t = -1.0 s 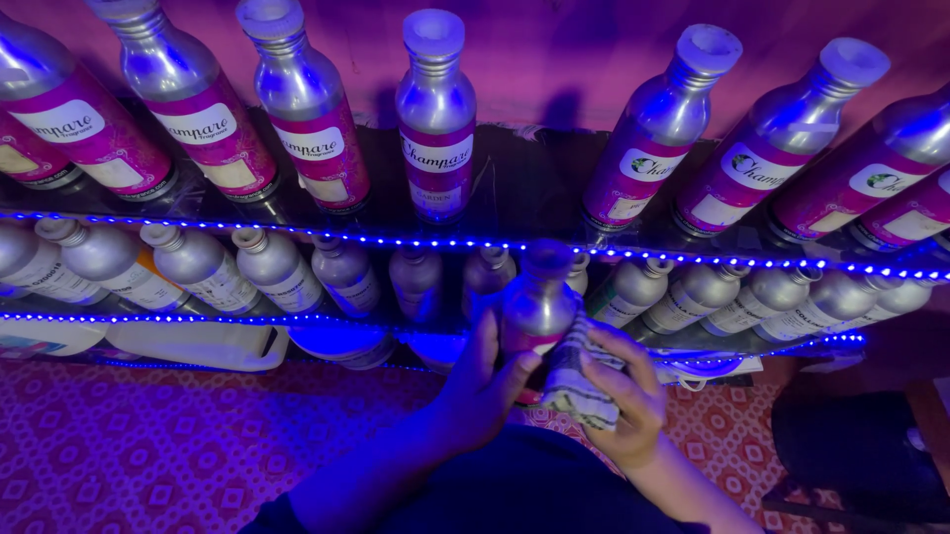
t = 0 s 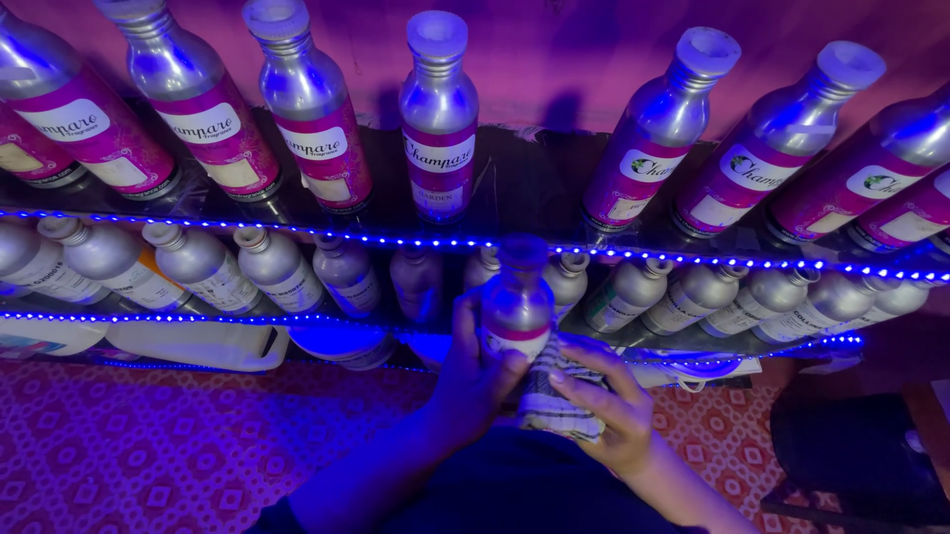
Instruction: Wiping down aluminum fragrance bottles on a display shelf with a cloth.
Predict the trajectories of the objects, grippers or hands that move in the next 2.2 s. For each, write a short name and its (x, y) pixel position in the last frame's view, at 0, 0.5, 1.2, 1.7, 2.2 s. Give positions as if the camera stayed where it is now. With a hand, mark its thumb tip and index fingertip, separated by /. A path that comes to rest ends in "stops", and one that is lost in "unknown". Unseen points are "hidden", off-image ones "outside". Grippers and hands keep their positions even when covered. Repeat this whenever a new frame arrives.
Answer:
aluminum bottle with pink label: (517, 314) (500, 311) (496, 309) (513, 309) (550, 341)
striped cloth: (561, 392) (550, 398) (549, 393) (561, 384) (601, 377)
left hand: (520, 361)/(500, 295) (499, 342)/(491, 281) (511, 346)/(471, 275) (498, 341)/(491, 274) (544, 378)/(543, 307)
right hand: (538, 419)/(553, 376) (531, 422)/(540, 382) (533, 415)/(540, 378) (533, 417)/(554, 372) (573, 395)/(603, 365)

